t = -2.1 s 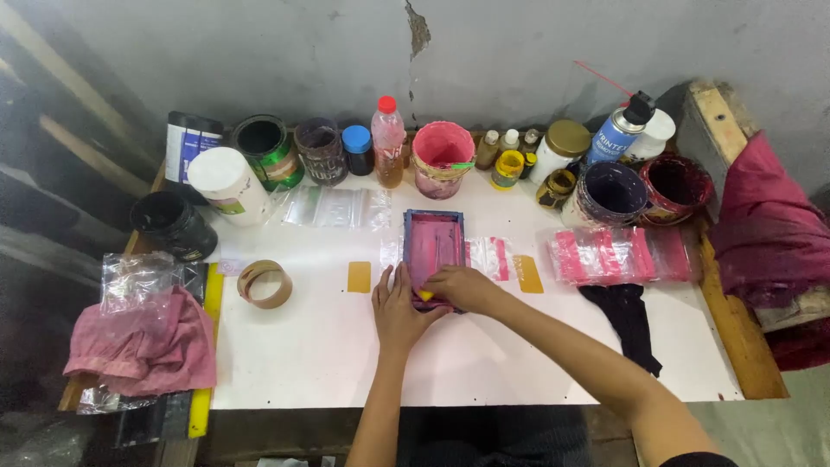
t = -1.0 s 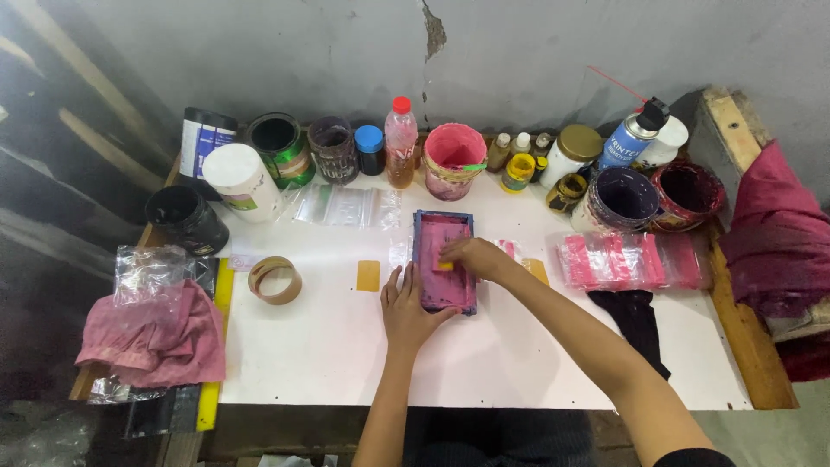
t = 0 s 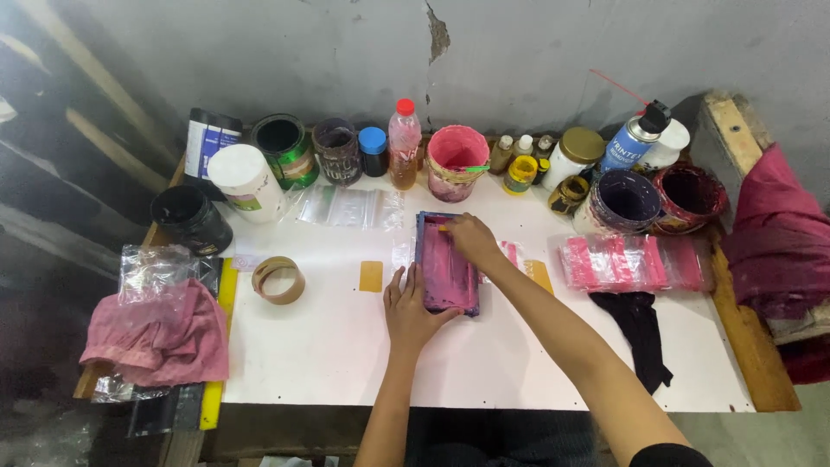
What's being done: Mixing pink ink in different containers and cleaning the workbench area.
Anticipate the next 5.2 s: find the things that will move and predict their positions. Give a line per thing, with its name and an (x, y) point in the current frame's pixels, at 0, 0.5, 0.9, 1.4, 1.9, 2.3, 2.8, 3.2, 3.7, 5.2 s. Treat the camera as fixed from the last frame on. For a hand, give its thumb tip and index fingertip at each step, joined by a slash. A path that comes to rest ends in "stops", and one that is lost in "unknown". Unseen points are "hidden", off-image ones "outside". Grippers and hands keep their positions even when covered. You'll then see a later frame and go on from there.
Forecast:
yellow squeegee: (445, 228) (440, 276) (450, 241) (448, 247) (445, 276) (441, 261) (437, 243) (434, 230) (434, 238) (474, 294)
left hand: (462, 311)/(420, 265) (456, 310)/(420, 266) (461, 312)/(419, 266) (461, 311)/(417, 267) (453, 311)/(419, 266) (459, 311)/(418, 266) (461, 311)/(418, 266) (461, 312)/(419, 267) (461, 313)/(418, 267) (424, 272)/(413, 265)
right hand: (449, 231)/(444, 230) (448, 284)/(441, 277) (458, 248)/(451, 247) (453, 251)/(446, 249) (442, 287)/(447, 291) (443, 254)/(446, 258) (441, 241)/(444, 244) (430, 234)/(441, 238) (441, 238)/(436, 238) (534, 286)/(534, 269)

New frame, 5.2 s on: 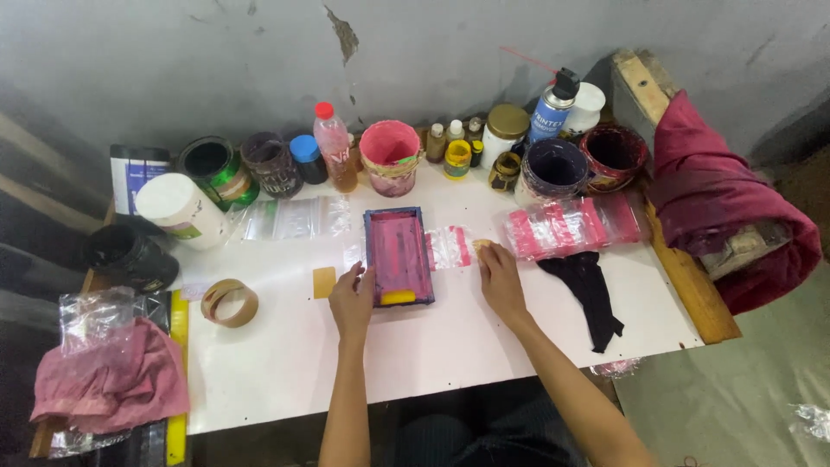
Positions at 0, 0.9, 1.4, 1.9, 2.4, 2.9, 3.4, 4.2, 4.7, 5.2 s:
yellow squeegee: (398, 297) (398, 297) (398, 297) (398, 297) (398, 297) (398, 297) (398, 297) (354, 285) (350, 283) (355, 264)
blue screen printing frame with pink mesh: (398, 257) (398, 256) (399, 255) (387, 252) stops
clear plastic strip with pink stripes: (440, 248) (440, 248) (440, 244) (436, 246) (433, 244) (433, 242) (430, 238) (405, 235) stops
left hand: (372, 269)/(362, 264) (375, 269)/(366, 261) (373, 268)/(368, 260) (359, 268)/(352, 260) (347, 268)/(342, 261) (355, 267)/(350, 260) (362, 266)/(352, 260) (390, 307)/(355, 264) (389, 302)/(353, 265) (397, 302)/(352, 265)
right hand: (482, 264)/(480, 248) (478, 241)/(480, 229) (475, 239)/(477, 236) (483, 243)/(473, 230) (496, 242)/(484, 229) (487, 250)/(480, 230) (468, 257)/(453, 241) (388, 305)/(383, 295) (382, 302)/(378, 294) (388, 273)/(383, 275)

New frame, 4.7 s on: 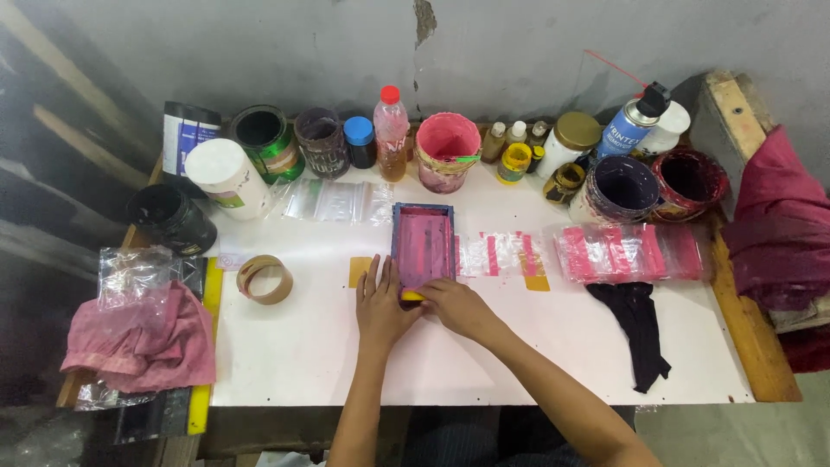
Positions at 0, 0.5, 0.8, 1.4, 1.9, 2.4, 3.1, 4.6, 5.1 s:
yellow squeegee: (412, 296) (419, 276) (425, 214) (418, 273) (411, 241) (407, 233) (405, 233) (412, 252) (414, 209)
right hand: (421, 305)/(416, 296) (431, 277)/(424, 277) (440, 217)/(432, 215) (440, 291)/(433, 280) (425, 254)/(427, 246) (423, 246)/(428, 240) (423, 238)/(417, 234) (427, 249)/(421, 254) (432, 216)/(426, 214)

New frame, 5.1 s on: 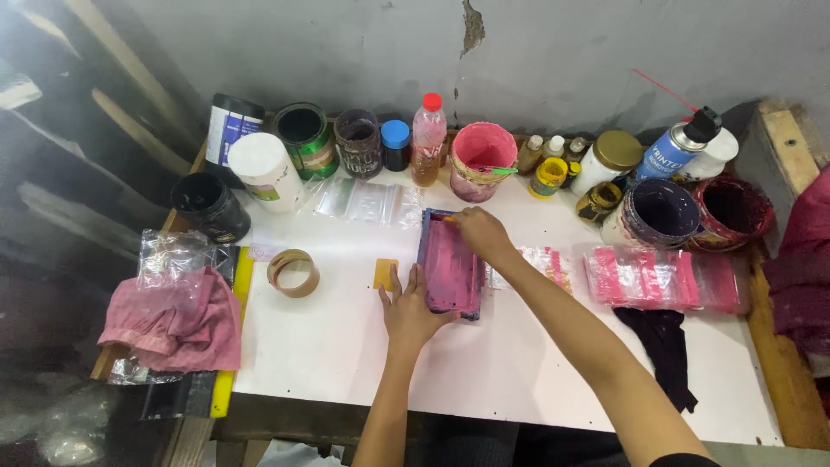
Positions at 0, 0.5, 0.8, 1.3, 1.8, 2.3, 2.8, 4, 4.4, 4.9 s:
yellow squeegee: (450, 219) (445, 280) (448, 273) (449, 265) (448, 233) (437, 291) (441, 231) (451, 295) (455, 229) (446, 285)
right hand: (459, 224)/(453, 221) (459, 288)/(445, 280) (456, 272)/(447, 274) (461, 273)/(450, 267) (447, 239)/(454, 240) (449, 297)/(437, 293) (444, 232)/(438, 229) (457, 297)/(450, 294) (459, 229)/(454, 230) (457, 298)/(452, 292)

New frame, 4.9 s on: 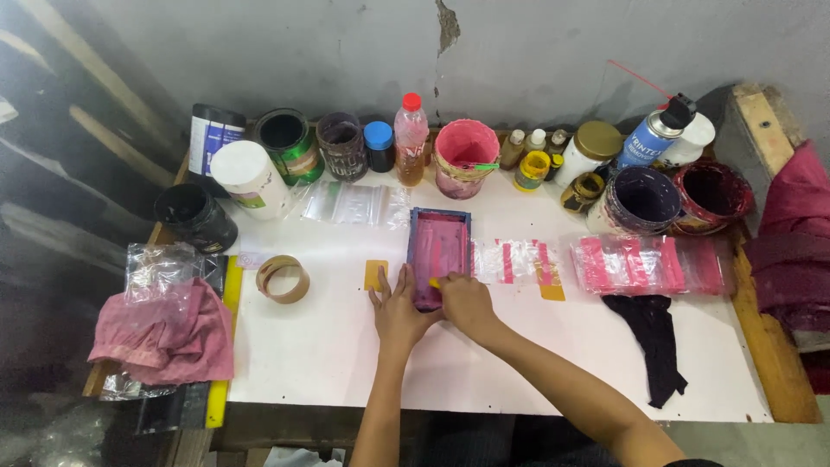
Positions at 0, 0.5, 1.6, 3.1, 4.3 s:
yellow squeegee: (436, 283) hidden (428, 251) (427, 295) (434, 298)
right hand: (447, 295)/(442, 289) (438, 257)/(444, 258) (427, 256)/(436, 257) (437, 299)/(432, 298) (447, 305)/(437, 304)

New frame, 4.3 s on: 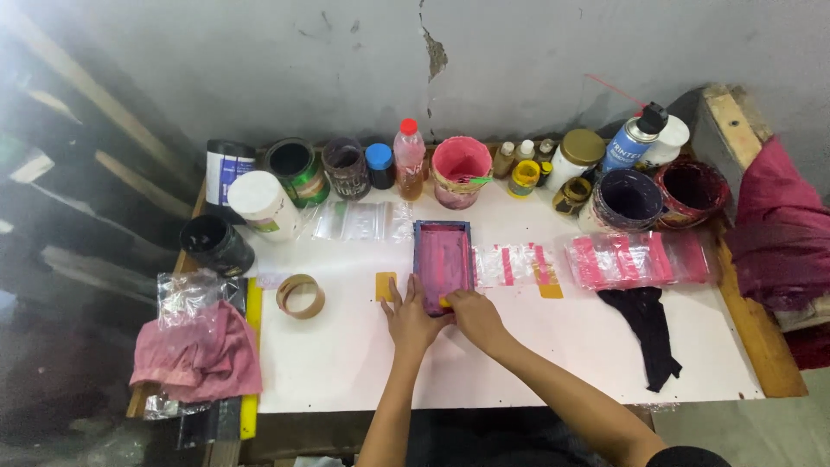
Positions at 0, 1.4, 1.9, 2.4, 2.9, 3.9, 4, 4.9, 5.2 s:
yellow squeegee: (445, 302) hidden hidden hidden (427, 233) (435, 306) (441, 310) stops
left hand: (457, 317)/(416, 277) (448, 319)/(416, 278) (455, 320)/(415, 279) (458, 320)/(415, 279) (457, 319)/(415, 279) (452, 336)/(409, 279) (445, 330)/(404, 279) (422, 290)/(416, 281) (420, 287)/(413, 280)
right hand: (457, 308)/(447, 307) (446, 299)/(444, 298) (448, 261)/(454, 264) (441, 243)/(443, 245) (438, 235)/(440, 235) (439, 310)/(436, 304) (443, 318)/(438, 300) (543, 292)/(559, 277) (543, 292)/(560, 278)

